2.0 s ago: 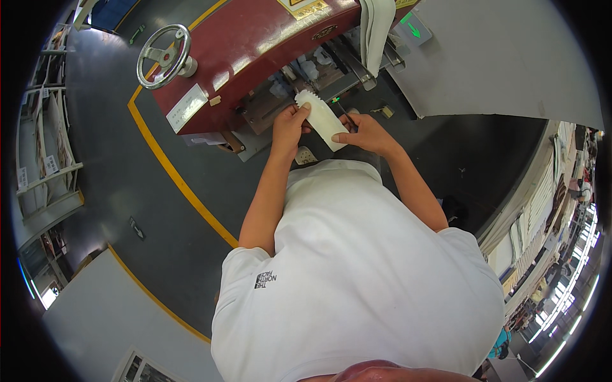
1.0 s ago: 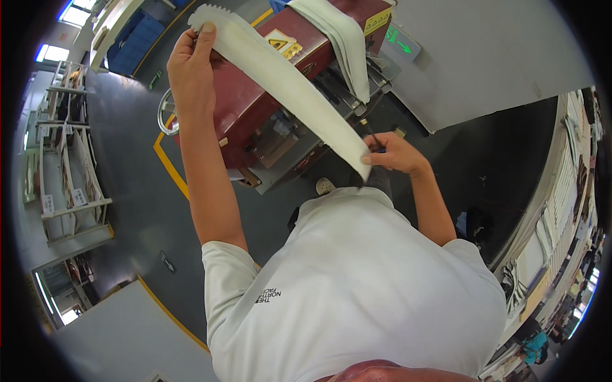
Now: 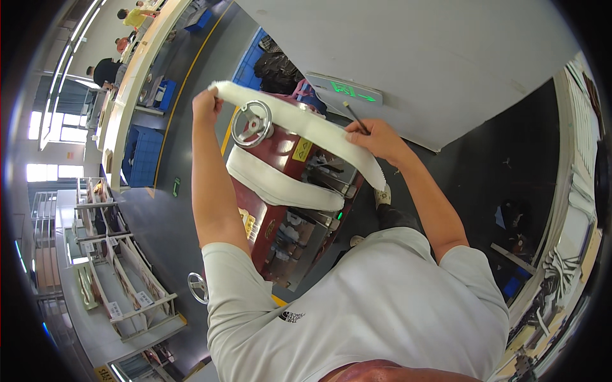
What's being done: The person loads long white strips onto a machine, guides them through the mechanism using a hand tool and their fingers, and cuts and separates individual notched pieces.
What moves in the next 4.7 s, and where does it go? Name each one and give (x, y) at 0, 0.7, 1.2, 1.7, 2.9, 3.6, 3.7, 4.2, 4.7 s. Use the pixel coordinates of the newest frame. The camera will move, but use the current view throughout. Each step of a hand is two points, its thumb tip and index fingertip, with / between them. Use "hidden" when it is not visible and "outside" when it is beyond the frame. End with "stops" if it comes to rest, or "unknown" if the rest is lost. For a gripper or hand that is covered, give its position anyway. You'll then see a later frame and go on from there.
thin black hand tool: (357, 119) (325, 167) (331, 158) (307, 148) hidden (375, 221) (384, 224) (342, 239) (316, 233)
long white notched strip: hidden hidden hidden (280, 174) (181, 143) (305, 235) (312, 234) (342, 254) (329, 251)
left hand: (216, 88)/(218, 90) (232, 192)/(228, 187) (263, 210)/(258, 203) (276, 189)/(269, 182) (283, 190)/(278, 174) (244, 236)/(245, 216) (262, 236)/(257, 219) (322, 250)/(328, 244) (302, 244)/(310, 244)
right hand: (348, 137)/(346, 134) (314, 173)/(330, 175) (322, 176)/(327, 159) (303, 170)/(316, 160) (109, 113)/(101, 125) (378, 243)/(366, 226) (383, 243)/(375, 229) (338, 249)/(346, 247) (319, 246)/(327, 248)

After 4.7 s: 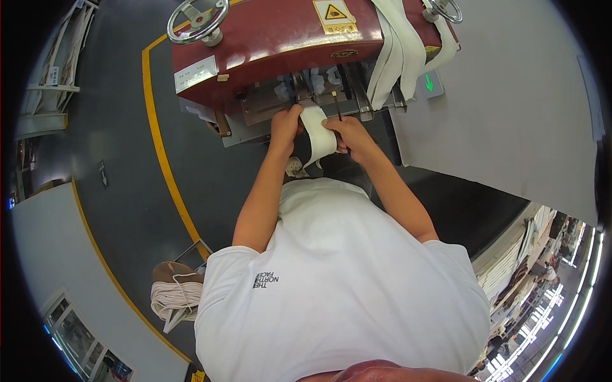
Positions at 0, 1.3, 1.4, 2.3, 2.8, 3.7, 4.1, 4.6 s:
thin black hand tool: (338, 109) (330, 97) (324, 100) (329, 105) (332, 108) (430, 63) (455, 56) (424, 88)
long white notched strip: (320, 137) (313, 121) (312, 118) (306, 117) (307, 121) (307, 121) hidden hidden
long white notched strip: (412, 50) (412, 50) (412, 50) (412, 50) (412, 50) (415, 56) (435, 74) (429, 26)
left hand: (300, 107)/(304, 115) (305, 106)/(299, 116) (308, 110)/(302, 119) (307, 120)/(299, 124) (275, 154)/(263, 187) (418, 252)/(395, 285) (414, 112)/(417, 112) (384, 70)/(391, 59)
right hand: (326, 122)/(331, 131) (323, 102)/(327, 96) (324, 101)/(323, 91) (313, 106)/(315, 105) (333, 109)/(329, 101) (410, 64)/(425, 60) (437, 64)/(437, 60) outside

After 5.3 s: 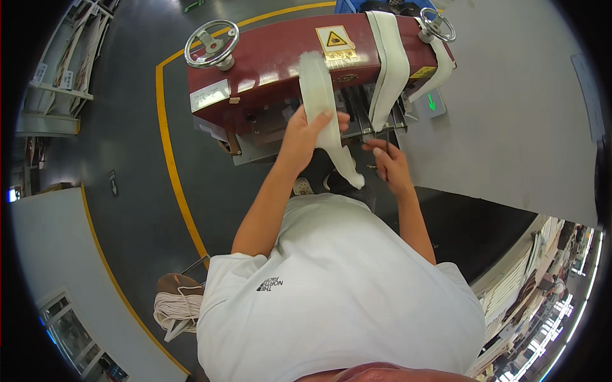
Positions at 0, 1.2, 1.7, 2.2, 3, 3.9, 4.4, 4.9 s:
thin black hand tool: (387, 144) (331, 134) (327, 120) (327, 122) (332, 117) (311, 107) (311, 105) (424, 96)
long white notched strip: (325, 124) (319, 151) (316, 145) (318, 144) (318, 144) (323, 162) (318, 157) (316, 138)
left hand: (328, 109)/(333, 106) (308, 127)/(311, 139) (311, 134)/(309, 145) (312, 127)/(309, 143) (314, 127)/(309, 135) (325, 141)/(328, 142) (327, 149)/(330, 147) (320, 162)/(309, 164)
right hand: (375, 152)/(370, 142) (326, 141)/(332, 147) (322, 125)/(329, 133) (323, 130)/(327, 139) (327, 124)/(333, 124) (319, 123)/(319, 121) (318, 119)/(320, 118) (402, 93)/(414, 92)

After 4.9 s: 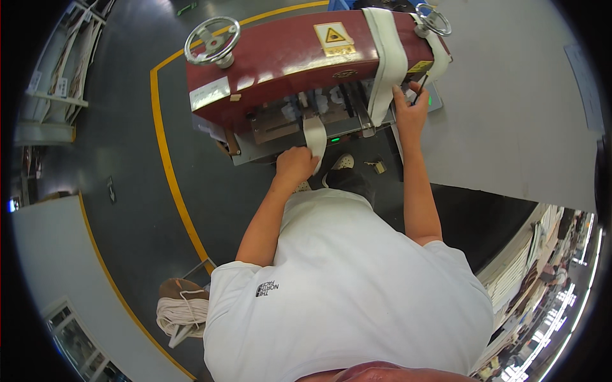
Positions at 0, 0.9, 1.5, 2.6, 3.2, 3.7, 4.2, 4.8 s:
thin black hand tool: (420, 90) (399, 126) (384, 151) hidden (325, 115) (326, 115) hidden hidden
long white notched strip: (392, 59) (435, 2) (348, 97) (326, 152) (317, 145) (312, 141) (314, 148) (314, 148)
left hand: (319, 160)/(309, 162) (372, 51)/(377, 51) (326, 37)/(339, 31) (309, 135)/(311, 141) (307, 128)/(306, 137) (308, 125)/(303, 133) (316, 138)/(317, 146) (315, 137)/(313, 143)
right hand: (398, 88)/(410, 86) outside (376, 156)/(372, 153) (328, 135)/(328, 143) (316, 123)/(325, 131) (320, 125)/(326, 127) (322, 117)/(318, 112) (316, 123)/(316, 120)

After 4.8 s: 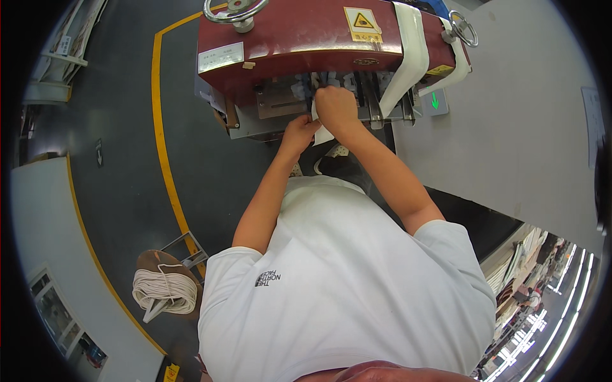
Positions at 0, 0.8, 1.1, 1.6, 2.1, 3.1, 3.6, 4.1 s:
thin black hand tool: hidden hidden (357, 105) (414, 92) (436, 90) (401, 122) (382, 139) (362, 113)
long white notched strip: (322, 132) (329, 141) (329, 116) (387, 120) (387, 120) hidden hidden hidden
long white notched strip: (414, 59) (414, 59) (414, 59) (414, 59) (418, 61) outside (356, 101) (344, 115)
left hand: (320, 122)/(318, 128) (323, 127)/(320, 125) (308, 133)/(302, 132) (383, 84)/(377, 79) (399, 77)/(396, 74) (396, 70)/(399, 47) (328, 44)/(338, 41) (339, 135)/(338, 127)
right hand: (324, 107)/(325, 104) (322, 99)/(321, 99) (355, 113)/(356, 103) (407, 88)/(413, 80) (424, 85)/(420, 79) unknown

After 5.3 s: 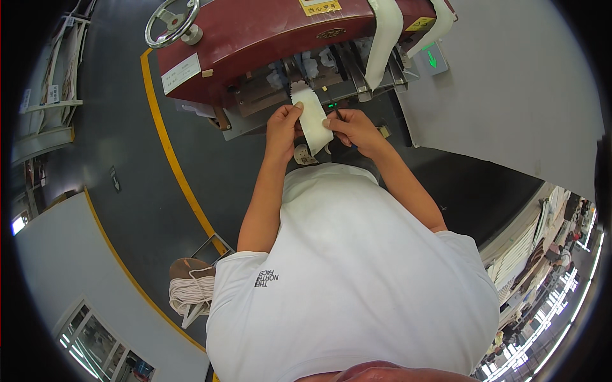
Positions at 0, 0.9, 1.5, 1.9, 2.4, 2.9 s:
thin black hand tool: (336, 109) (317, 94) (318, 89) (323, 86) (326, 89) (323, 85)
long white notched strip: (314, 124) (318, 119) (320, 116) (328, 113) (321, 116) (316, 111)
left hand: (299, 103)/(300, 112) (303, 97)/(307, 108) (304, 94)/(307, 103) (304, 94)/(312, 104) (305, 90)/(314, 105) (303, 96)/(309, 108)
right hand: (326, 118)/(329, 127) (317, 108)/(317, 117) (316, 101)/(318, 112) (323, 97)/(326, 105) (319, 99)/(320, 109) (315, 91)/(323, 100)

